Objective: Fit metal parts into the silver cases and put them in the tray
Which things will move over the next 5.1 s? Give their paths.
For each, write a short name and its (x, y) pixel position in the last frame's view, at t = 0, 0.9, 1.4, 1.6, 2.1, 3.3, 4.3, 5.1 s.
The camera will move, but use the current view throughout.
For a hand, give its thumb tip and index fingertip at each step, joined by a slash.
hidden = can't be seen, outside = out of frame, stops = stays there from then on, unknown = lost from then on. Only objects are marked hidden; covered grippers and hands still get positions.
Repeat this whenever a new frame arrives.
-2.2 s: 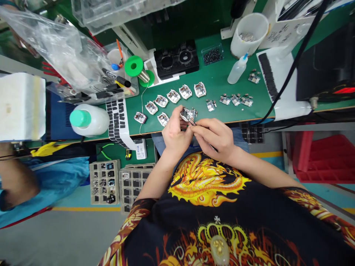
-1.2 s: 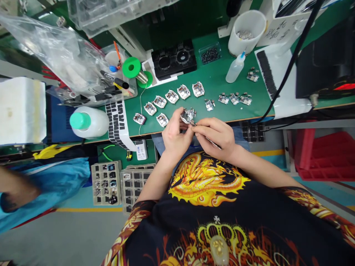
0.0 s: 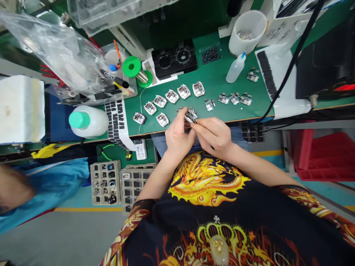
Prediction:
metal tweezers: (200, 130) (221, 103) (224, 111) (222, 117) (204, 132) (206, 137) (204, 135) (203, 136)
silver case: (190, 117) (121, 111) (127, 118) stops
silver case: (163, 119) (163, 119) (163, 119) (163, 119) (163, 120) (169, 127) (171, 132) (172, 122)
left hand: (191, 126)/(188, 110) (128, 114)/(109, 106) (130, 124)/(121, 112) (131, 122)/(123, 111) (167, 126)/(161, 114) (176, 133)/(164, 119) (179, 140)/(165, 122) (177, 126)/(170, 117)
right hand: (198, 133)/(189, 127) (212, 101)/(207, 96) (213, 109)/(208, 104) (210, 114)/(205, 109) (198, 130)/(190, 127) (198, 134)/(189, 131) stops

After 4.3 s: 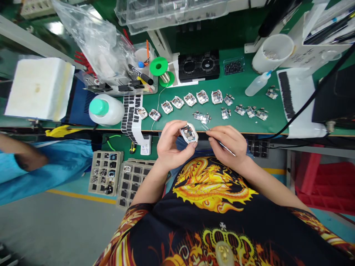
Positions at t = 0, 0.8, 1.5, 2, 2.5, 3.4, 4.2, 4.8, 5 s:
metal tweezers: (220, 143) (217, 143) (208, 142) (203, 141) (201, 136) stops
silver case: (189, 134) (188, 124) (188, 124) (188, 124) (190, 121) (190, 120) (192, 120) (197, 117) (196, 116)
left hand: (194, 142)/(186, 124) (191, 129)/(186, 119) (191, 128)/(184, 119) (192, 128)/(184, 119) (193, 125)/(185, 116) (193, 123)/(186, 116) (195, 124)/(187, 116) (199, 122)/(193, 117) (198, 123)/(191, 118)
right hand: (211, 139)/(205, 135) (209, 140)/(203, 135) (202, 140)/(195, 136) (195, 140)/(189, 136) (196, 137)/(191, 134) (198, 136)/(190, 133) (199, 134)/(191, 133) unknown

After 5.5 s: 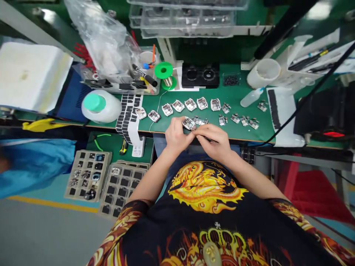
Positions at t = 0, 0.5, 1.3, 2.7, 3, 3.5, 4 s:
metal tweezers: (205, 138) (200, 136) (197, 138) (208, 128) (212, 126) (210, 126) (211, 129)
right hand: (198, 135)/(192, 134) (196, 139)/(189, 137) (194, 138)/(188, 133) (197, 129)/(195, 127) (199, 126)/(198, 123) (198, 125)/(197, 123) (197, 129)/(195, 127)

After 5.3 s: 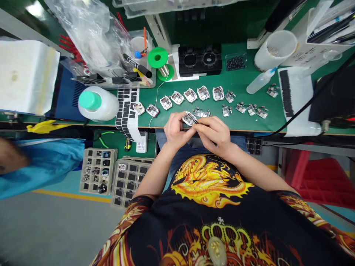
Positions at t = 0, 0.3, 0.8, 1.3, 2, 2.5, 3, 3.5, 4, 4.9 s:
metal tweezers: (203, 130) (203, 132) (202, 137) (208, 133) (206, 128) (205, 128) (206, 130) (207, 129) (212, 126) (214, 123)
right hand: (199, 132)/(190, 128) (197, 132)/(189, 130) (195, 134)/(187, 132) (201, 130)/(193, 127) (200, 128)/(193, 125) (199, 130)/(191, 125) (200, 130)/(192, 126) (200, 128)/(193, 127) (201, 124)/(197, 123) (199, 124)/(197, 122)

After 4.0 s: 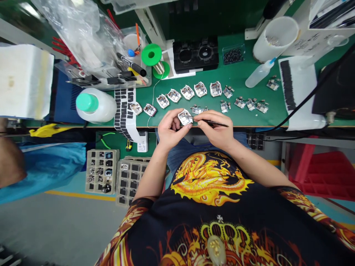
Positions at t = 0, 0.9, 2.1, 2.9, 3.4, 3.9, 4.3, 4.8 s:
metal tweezers: (210, 123) (212, 120) (210, 123) (209, 126) (203, 127) (210, 128) (206, 130) (208, 127)
right hand: (199, 121)/(194, 121) (197, 121)/(195, 119) (198, 124)/(194, 122) (200, 125)/(194, 123) (197, 127)/(189, 124) (202, 124)/(194, 121) (199, 129)/(192, 127) (200, 126)/(192, 123)

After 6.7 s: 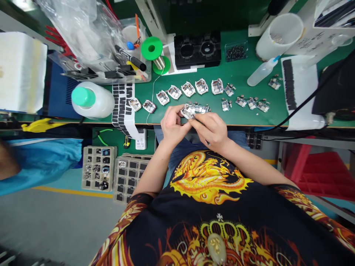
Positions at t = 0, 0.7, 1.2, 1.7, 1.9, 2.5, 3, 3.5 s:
metal tweezers: (201, 133) (226, 122) (235, 113) (234, 113) (233, 113) (232, 114) (210, 130) (208, 128)
silver case: (187, 112) (181, 111) (150, 106) (137, 94) stops
silver case: (149, 106) (149, 106) (149, 106) (149, 106) (148, 106) (173, 113) (186, 113) (186, 113)
small metal part: (191, 110) (214, 105) stops
left hand: (188, 119)/(185, 107) (191, 117)/(182, 104) (161, 111)/(149, 99) (152, 103)/(137, 93) (158, 111)/(143, 103) (178, 119)/(173, 108) (190, 118)/(185, 107) (189, 119)/(184, 108)
right hand: (196, 128)/(187, 122) (220, 119)/(214, 115) (224, 110)/(223, 105) (224, 111)/(222, 106) (224, 110)/(221, 106) (223, 111)/(220, 108) (201, 127)/(194, 124) (198, 126)/(192, 123)

